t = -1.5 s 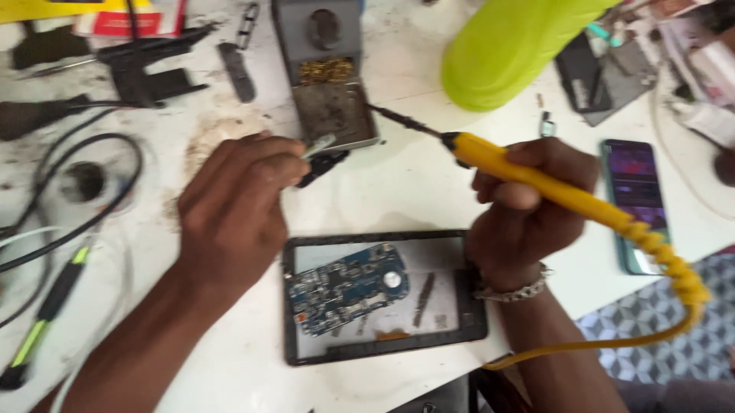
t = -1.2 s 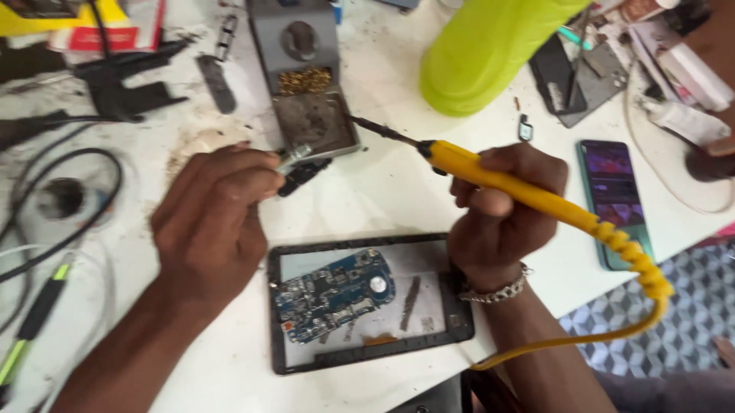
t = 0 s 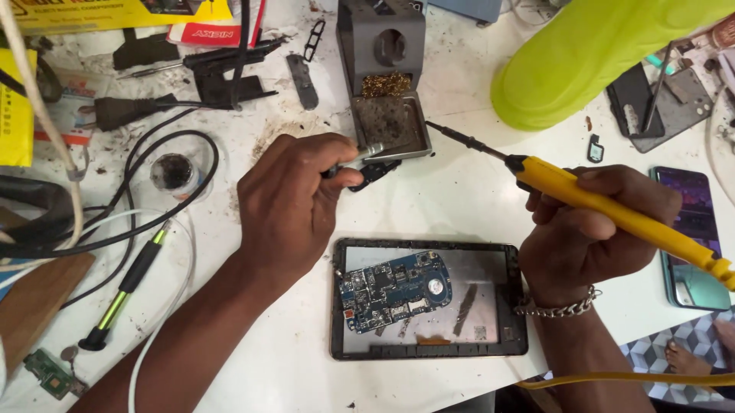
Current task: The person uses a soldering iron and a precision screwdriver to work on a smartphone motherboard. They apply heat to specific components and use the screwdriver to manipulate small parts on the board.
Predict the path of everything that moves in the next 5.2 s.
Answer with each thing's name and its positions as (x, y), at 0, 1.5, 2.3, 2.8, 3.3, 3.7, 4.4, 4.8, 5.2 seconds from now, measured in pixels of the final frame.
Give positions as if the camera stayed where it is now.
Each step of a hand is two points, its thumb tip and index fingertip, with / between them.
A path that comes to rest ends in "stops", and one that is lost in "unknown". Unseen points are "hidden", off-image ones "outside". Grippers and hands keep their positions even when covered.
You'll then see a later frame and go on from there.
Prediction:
yellow soldering iron: (557, 185) (564, 185) (549, 180) (555, 166) (590, 170) (582, 203) (561, 204) (585, 209) (576, 211)
silver precision screwdriver: (357, 156) (368, 154) (362, 152) (363, 150) (365, 148) (339, 171) (368, 227) (373, 218) (376, 221)
left hand: (360, 164)/(345, 150) (364, 162)/(358, 162) (347, 157)/(356, 158) (352, 159)/(355, 163) (346, 158)/(358, 166) (337, 155)/(332, 142) (374, 186)/(370, 185) (375, 182)/(371, 181) (377, 182)/(375, 181)
right hand: (588, 233)/(598, 182) (632, 239)/(616, 185) (593, 230)/(591, 175) (611, 209)/(590, 167) (679, 227)/(639, 175) (693, 173)/(617, 184) (655, 165)/(590, 192) (689, 169)/(617, 195) (682, 166)/(605, 194)

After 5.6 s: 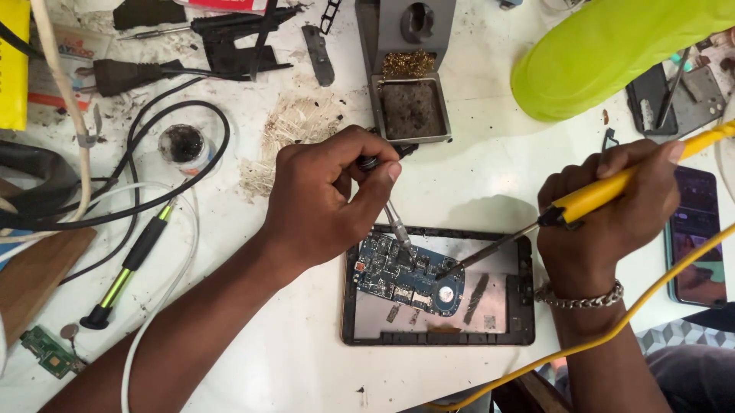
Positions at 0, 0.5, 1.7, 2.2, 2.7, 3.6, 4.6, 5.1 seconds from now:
yellow soldering iron: (582, 203) (558, 174) (568, 168) (545, 166) (534, 170) (576, 172) (542, 171) (537, 172)
silver precision screwdriver: (387, 208) (376, 198) (346, 207) (351, 207) (354, 198) (350, 176) (361, 205) (364, 197)
blue phone motherboard: (409, 273) (409, 273) (398, 283) (393, 283) (393, 283) (425, 273) (418, 272) (418, 272)
left hand: (396, 167)/(391, 165) (385, 150)/(384, 156) (348, 138)/(350, 150) (360, 143)/(358, 158) (352, 135)/(351, 155) (341, 127)/(348, 141) (360, 143)/(361, 159) (367, 142)/(367, 158)
right hand: (682, 158)/(607, 189) (644, 103)/(578, 149) (665, 123)/(592, 162) (653, 121)/(570, 160) (642, 124)/(560, 160) (676, 126)/(606, 162) (636, 129)/(569, 165) (626, 134)/(565, 166)

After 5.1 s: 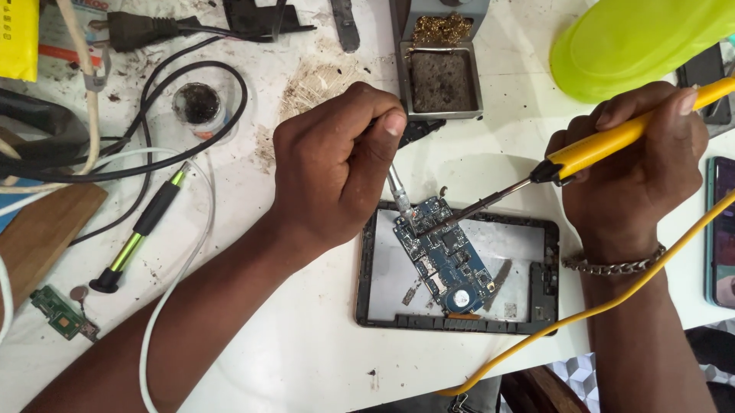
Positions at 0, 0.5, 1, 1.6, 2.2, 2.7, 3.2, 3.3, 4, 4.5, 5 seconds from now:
right hand: (688, 116)/(609, 152) (692, 116)/(612, 152) (685, 117)/(606, 153) (691, 117)/(613, 152) (685, 116)/(613, 152) (679, 117)/(609, 152) (674, 120)/(608, 153) (672, 122)/(608, 153) stops

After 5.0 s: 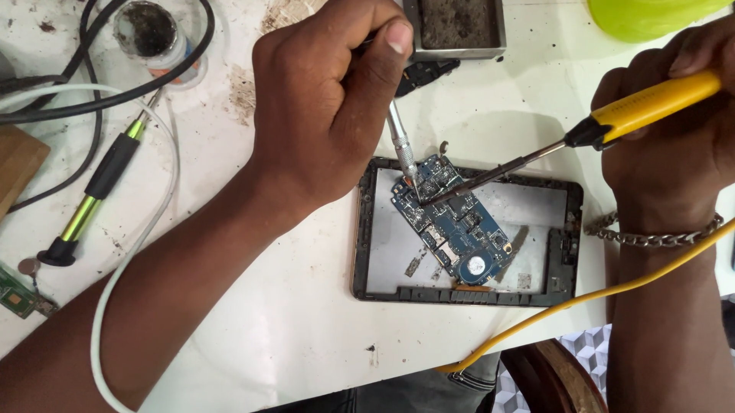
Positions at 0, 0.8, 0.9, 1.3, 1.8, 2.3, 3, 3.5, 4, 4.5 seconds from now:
left hand: (406, 28)/(393, 63) (416, 42)/(399, 77) (415, 42)/(400, 75) (395, 44)/(388, 78) (401, 41)/(400, 55) (406, 33)/(393, 70) (381, 40)/(378, 76) (388, 40)/(373, 84) (379, 48)/(382, 77) (388, 45)/(381, 81)
right hand: outside/(660, 98) (727, 55)/(653, 95) (722, 56)/(653, 95) (720, 57)/(654, 97) (716, 59)/(653, 97) (714, 60)/(652, 98) (706, 59)/(652, 94) (708, 61)/(658, 94) (705, 60)/(657, 92) (702, 46)/(652, 85)

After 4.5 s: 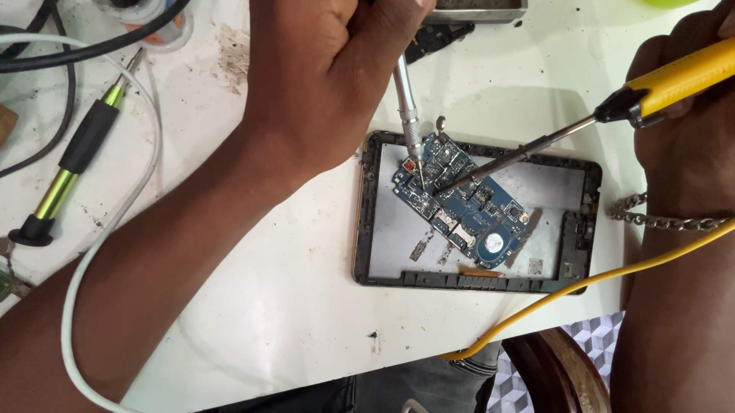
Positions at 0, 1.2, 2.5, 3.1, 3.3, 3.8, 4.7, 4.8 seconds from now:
yellow soldering iron: (656, 89) hidden hidden hidden hidden (637, 89) stops
left hand: outside/(399, 43) (403, 3)/(394, 51) (416, 5)/(393, 56) (415, 8)/(388, 64) (415, 6)/(385, 64) (417, 13)/(375, 71) (417, 14)/(378, 69) (416, 17)/(385, 69)

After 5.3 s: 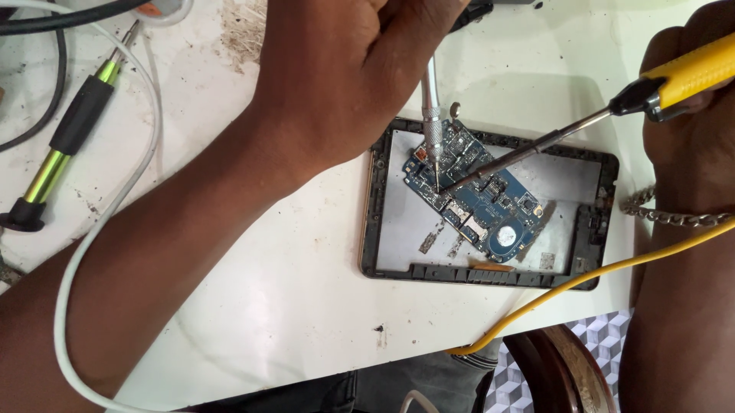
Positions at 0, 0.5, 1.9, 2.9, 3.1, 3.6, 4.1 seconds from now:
yellow soldering iron: (671, 81) (673, 86) (731, 62) (728, 65) (718, 72) (710, 75) (708, 79)
silver precision screwdriver: (430, 80) (435, 113) (419, 5) (419, 41) (417, 39) (421, 42) (424, 40)
left hand: outside/(418, 46) (458, 17)/(438, 60) outside outside outside outside outside
right hand: outside/(703, 102) outside/(707, 99) outside outside outside outside outside

